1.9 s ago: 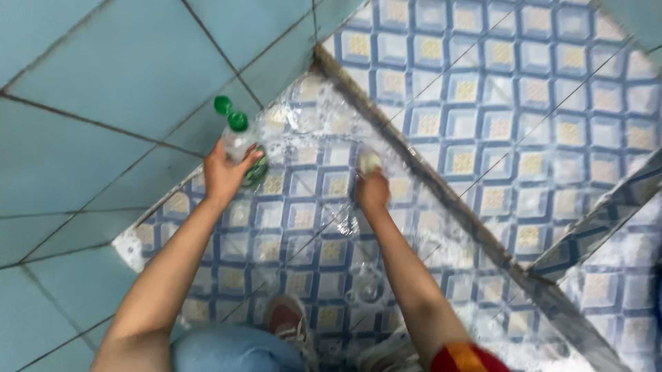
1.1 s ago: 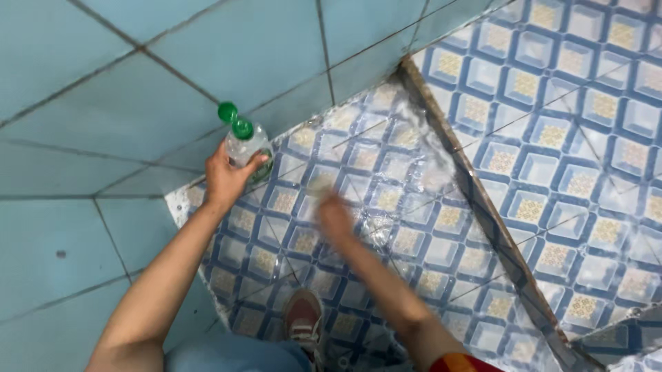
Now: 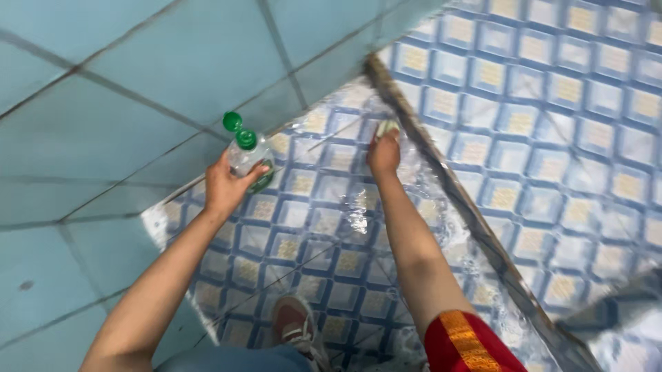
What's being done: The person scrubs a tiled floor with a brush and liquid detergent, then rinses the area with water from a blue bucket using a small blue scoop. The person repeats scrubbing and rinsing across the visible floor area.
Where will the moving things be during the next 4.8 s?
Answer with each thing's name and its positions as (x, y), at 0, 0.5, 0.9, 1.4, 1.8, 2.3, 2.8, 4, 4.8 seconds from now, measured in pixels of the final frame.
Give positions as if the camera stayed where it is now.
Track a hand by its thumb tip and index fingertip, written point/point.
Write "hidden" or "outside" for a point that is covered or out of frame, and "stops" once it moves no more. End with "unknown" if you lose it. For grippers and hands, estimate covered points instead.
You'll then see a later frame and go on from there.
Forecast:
clear detergent bottle with green flip cap: (251, 160) (334, 152) (379, 175) (415, 199) (431, 224) (474, 263) (539, 252) (426, 137) (332, 113)
white scrub brush with pink bristles: (387, 133) (366, 211) (445, 226) (435, 229) (511, 355) (492, 332) (407, 291) (385, 250) (454, 241)
left hand: (267, 167)/(246, 146) (349, 165)/(330, 141) (392, 187)/(379, 161) (428, 215)/(419, 189) (442, 242)/(436, 213) (482, 282)/(479, 248) (556, 266)/(547, 235) (439, 150)/(422, 115) (349, 118)/(323, 95)
right hand: (374, 144)/(390, 134) (366, 230)/(370, 226) (435, 235)/(453, 228) (425, 242)/(442, 228) (498, 345)/(506, 343) (487, 334)/(501, 327) (409, 302)/(420, 290) (382, 273)/(393, 255) (443, 235)/(459, 236)

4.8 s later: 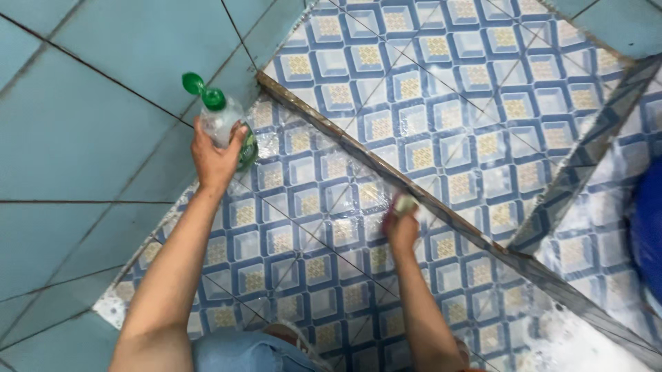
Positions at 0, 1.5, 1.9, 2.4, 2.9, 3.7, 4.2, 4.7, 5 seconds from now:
clear detergent bottle with green flip cap: (228, 128) (304, 132) (320, 150) (335, 150) (348, 153) (344, 145) (348, 146) (377, 155) (363, 150)
white scrub brush with pink bristles: (401, 210) (327, 210) (417, 231) (426, 222) (435, 218) (508, 204) (511, 210) (478, 186) (441, 200)
left hand: (245, 128)/(214, 114) (319, 139)/(292, 113) (336, 158)/(312, 131) (352, 161)/(327, 132) (366, 162)/(341, 135) (363, 152)/(340, 126) (366, 154)/(345, 127) (390, 163)/(373, 132) (378, 159)/(360, 128)
right hand: (390, 208)/(405, 204) (331, 221)/(338, 207) (413, 242)/(419, 222) (414, 240)/(405, 223) (424, 236)/(415, 216) (492, 196)/(509, 194) (495, 199)/(516, 203) (465, 193)/(490, 176) (453, 210)/(455, 188)

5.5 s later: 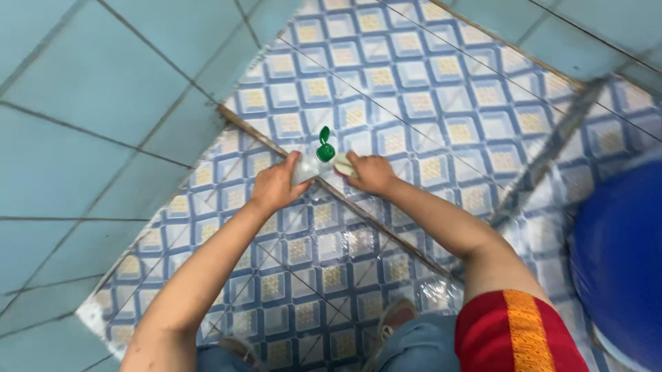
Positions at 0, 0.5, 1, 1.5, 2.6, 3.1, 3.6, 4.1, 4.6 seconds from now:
clear detergent bottle with green flip cap: (306, 167) (272, 174) (277, 163) (272, 107) (317, 115) (314, 117) (320, 120) stops
white scrub brush with pink bristles: (345, 165) (362, 128) (396, 134) (428, 117) (413, 142) (407, 133) (442, 126) (441, 118) (476, 111)
left hand: (312, 184)/(299, 156) (266, 190)/(264, 167) (281, 173)/(272, 147) (284, 104)/(266, 97) (327, 124)/(315, 102) (332, 120)/(320, 96) stops
right hand: (359, 173)/(361, 153) (357, 135)/(373, 118) (384, 137)/(398, 123) (416, 117)/(416, 117) (409, 150)/(421, 142) (404, 140)/(411, 141) (429, 133)/(435, 132) (428, 124)/(439, 122) (448, 111)/(457, 109)

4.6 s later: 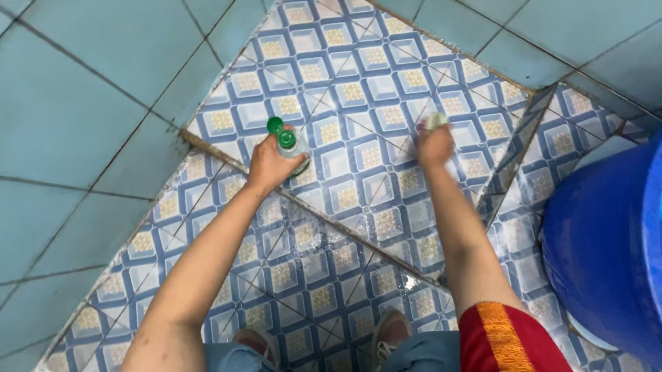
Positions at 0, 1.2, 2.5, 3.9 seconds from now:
clear detergent bottle with green flip cap: (292, 153) (272, 144) (256, 131) (257, 133)
white scrub brush with pink bristles: (433, 126) (379, 165) (338, 203) (400, 158)
left hand: (304, 154)/(289, 130) (290, 144)/(273, 130) (273, 129)/(252, 115) (277, 135)/(259, 122)
right hand: (408, 128)/(416, 124) (381, 175)/(390, 169) (346, 206)/(341, 188) (397, 165)/(403, 163)

